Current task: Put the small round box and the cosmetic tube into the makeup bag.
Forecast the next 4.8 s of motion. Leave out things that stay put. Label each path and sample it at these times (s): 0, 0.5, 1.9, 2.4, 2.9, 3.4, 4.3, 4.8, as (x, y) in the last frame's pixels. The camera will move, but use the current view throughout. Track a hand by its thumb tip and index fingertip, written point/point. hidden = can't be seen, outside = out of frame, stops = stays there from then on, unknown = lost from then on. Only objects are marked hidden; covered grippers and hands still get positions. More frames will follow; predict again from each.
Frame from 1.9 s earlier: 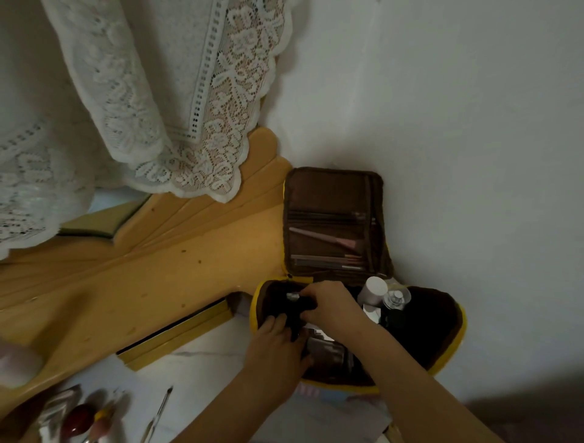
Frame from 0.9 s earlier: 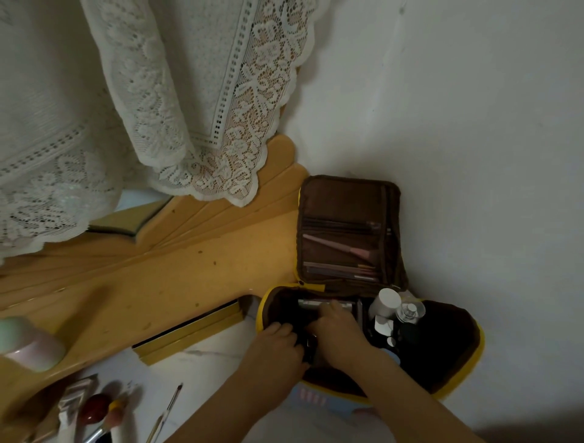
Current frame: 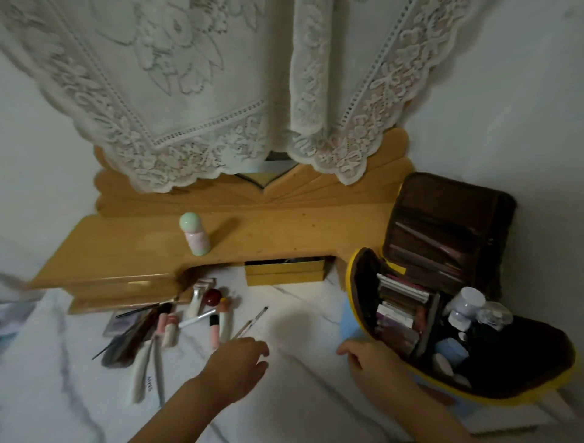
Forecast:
long brown cosmetic tube: (135, 334) (135, 334) (133, 328) (186, 309) (262, 287) (344, 276) (380, 255) (400, 249)
white tube with yellow cap: (225, 320) (225, 320) (227, 309) (219, 300) (286, 317) (426, 329) (394, 301) (400, 300)
pink lip gloss with black cap: (214, 332) (214, 332) (215, 321) (202, 316) (264, 312) (356, 322) (381, 294) (422, 290)
left hand: (272, 352)/(276, 340) (174, 365)/(183, 355) (125, 337)/(121, 338) (177, 331)/(180, 331) (272, 310)/(280, 315) (354, 297)/(361, 309) (383, 275)/(386, 283) (402, 266)/(404, 271)
right hand: (349, 348)/(331, 343) (264, 353)/(255, 348) (215, 325)/(218, 310) (195, 320)/(209, 297) (257, 320)/(274, 299) (416, 329)/(430, 321) (388, 301)/(395, 298) (439, 283)/(437, 280)

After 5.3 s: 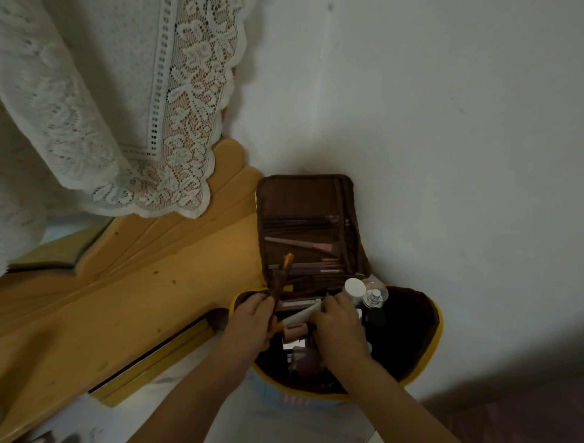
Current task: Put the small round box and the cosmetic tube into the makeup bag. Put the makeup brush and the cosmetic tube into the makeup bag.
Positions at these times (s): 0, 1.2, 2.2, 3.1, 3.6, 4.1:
long brown cosmetic tube: (278, 283) (380, 311) (360, 319) (350, 327) stops
left hand: (270, 297)/(286, 307) (346, 373)/(366, 351) (342, 403)/(365, 352) (333, 350)/(342, 319) (292, 384)/(297, 361) outside
right hand: (308, 352)/(309, 338) (391, 301)/(385, 287) (379, 309)/(372, 292) (366, 345)/(353, 328) (336, 378)/(321, 381) outside

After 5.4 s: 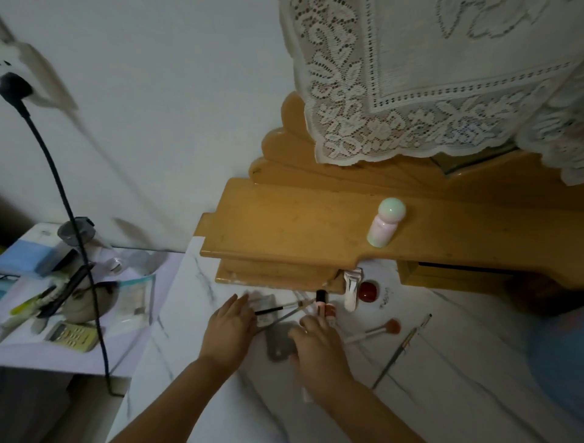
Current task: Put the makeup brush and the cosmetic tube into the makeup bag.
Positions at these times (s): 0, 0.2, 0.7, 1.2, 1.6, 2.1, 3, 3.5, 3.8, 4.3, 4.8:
gray square compact: (281, 342) (277, 343) (311, 338) (335, 345) (346, 383) (284, 440) (313, 390) (280, 387) (222, 374) (322, 367) (404, 360)
clear plastic makeup palette: (263, 310) (264, 309) (258, 308) (251, 307) (264, 352) (268, 351) (265, 388) hidden hidden hidden hidden
thin black makeup brush: (276, 309) (276, 309) (276, 309) (276, 309) (276, 309) (276, 309) (276, 309) (275, 361) (273, 396) (389, 376) (425, 368)
left hand: (254, 345)/(251, 324) (261, 327)/(255, 298) (270, 319)/(265, 286) (247, 298)/(243, 296) (259, 349)/(258, 350) (261, 353)/(258, 347) (255, 375)/(258, 366) (276, 385)/(282, 388) (219, 370)/(227, 370) (318, 363)/(327, 366) (402, 357)/(412, 361)
right hand: (291, 342)/(287, 326) (279, 356)/(278, 319) (304, 343)/(316, 296) (323, 347)/(336, 312) (330, 395)/(342, 348) outside/(287, 403) (304, 406)/(315, 363) (273, 410)/(291, 346) outside/(304, 438) (419, 381)/(419, 396) (455, 364)/(463, 350)

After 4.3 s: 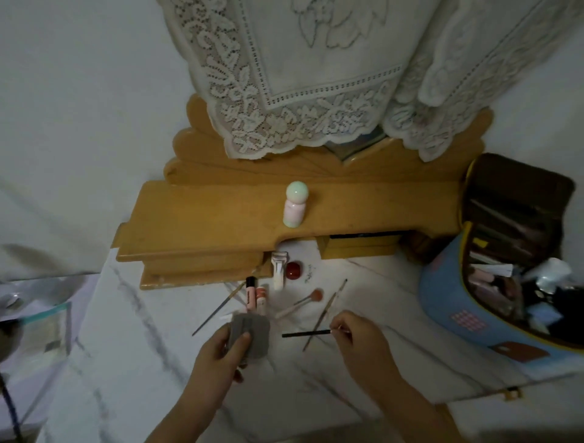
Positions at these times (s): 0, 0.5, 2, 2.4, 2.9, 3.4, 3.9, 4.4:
gray square compact: (249, 335) (319, 312) (496, 295) (501, 302) stops
clear plastic makeup palette: hidden hidden (511, 244) (526, 255) (517, 270) (501, 272) (492, 280) (504, 279)
thin black makeup brush: (312, 332) (351, 322) hidden hidden hidden hidden (351, 315) (351, 315)
left hand: (246, 333)/(253, 332) (316, 311)/(323, 311) (509, 233)/(509, 215) (523, 247)/(526, 231) (506, 264)/(513, 253) (511, 269)/(517, 262) (476, 273)/(483, 271) (409, 302)/(407, 296)
right hand: (332, 327)/(330, 337) (365, 312)/(369, 300) (506, 293)/(496, 282) (548, 248)/(555, 240) (524, 280)/(532, 275) (504, 284)/(502, 277) (490, 307)/(493, 279) (474, 304)/(457, 299)

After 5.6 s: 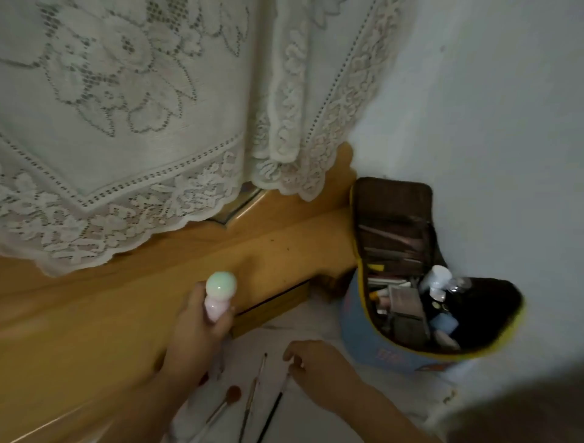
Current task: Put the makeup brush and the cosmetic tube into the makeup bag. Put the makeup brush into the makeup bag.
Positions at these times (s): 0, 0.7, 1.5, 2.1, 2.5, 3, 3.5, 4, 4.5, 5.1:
thin black makeup brush: (273, 411) (273, 411) (273, 411) (273, 411) (273, 411) (273, 411) (273, 411) (273, 411) (273, 411) (264, 379)
slim silver makeup brushes: (253, 396) (253, 396) (253, 396) (253, 396) (253, 396) (253, 396) (253, 396) (253, 396) (253, 396) (258, 379)
pink bottle with round green cap: (218, 299) (470, 316) (483, 326) hidden hidden hidden hidden (464, 333) stops
left hand: (236, 306)/(224, 295) (448, 333)/(444, 302) (472, 370)/(446, 364) (468, 377)/(445, 373) (469, 375)/(448, 372) (469, 361)/(471, 357) (422, 352)/(425, 337) (359, 387)/(348, 371) outside outside
right hand: (288, 356)/(279, 349) (474, 307)/(482, 291) (510, 370)/(485, 329) (469, 326)/(470, 323) (465, 360)/(477, 346) (467, 364)/(485, 329) (468, 325)/(454, 321) (395, 399)/(385, 387) (279, 432)/outside (266, 394)/(268, 396)

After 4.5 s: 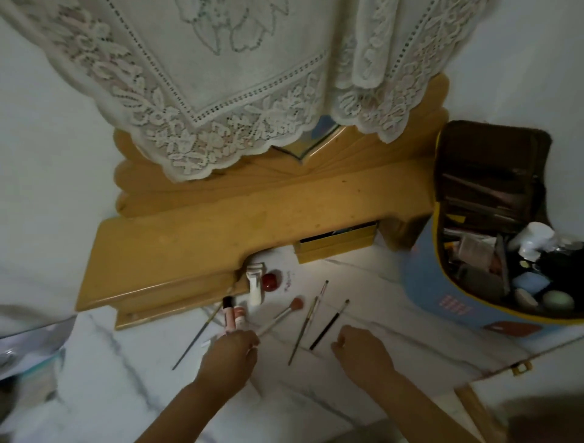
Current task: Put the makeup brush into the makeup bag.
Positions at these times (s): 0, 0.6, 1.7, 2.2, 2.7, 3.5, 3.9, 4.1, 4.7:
thin black makeup brush: (328, 326) (324, 303) (367, 301) (537, 245) (574, 239) (565, 200) (579, 203) (552, 203) (546, 196)
slim silver makeup brushes: (308, 322) (319, 300) (360, 298) (542, 242) outside (557, 195) (572, 201) (548, 203) (546, 195)
left hand: (258, 339)/(263, 332) (243, 337)/(251, 331) (384, 260)/(398, 270) (568, 233)/(560, 216) outside (507, 219)/(533, 204) (505, 207)/(533, 196) (518, 206)/(539, 194) (535, 202)/(541, 192)
right hand: (332, 338)/(340, 351) (324, 311)/(325, 314) (359, 294)/(373, 314) (562, 238)/(563, 232) outside outside outside (580, 189)/(583, 183) (577, 182)/(581, 179)

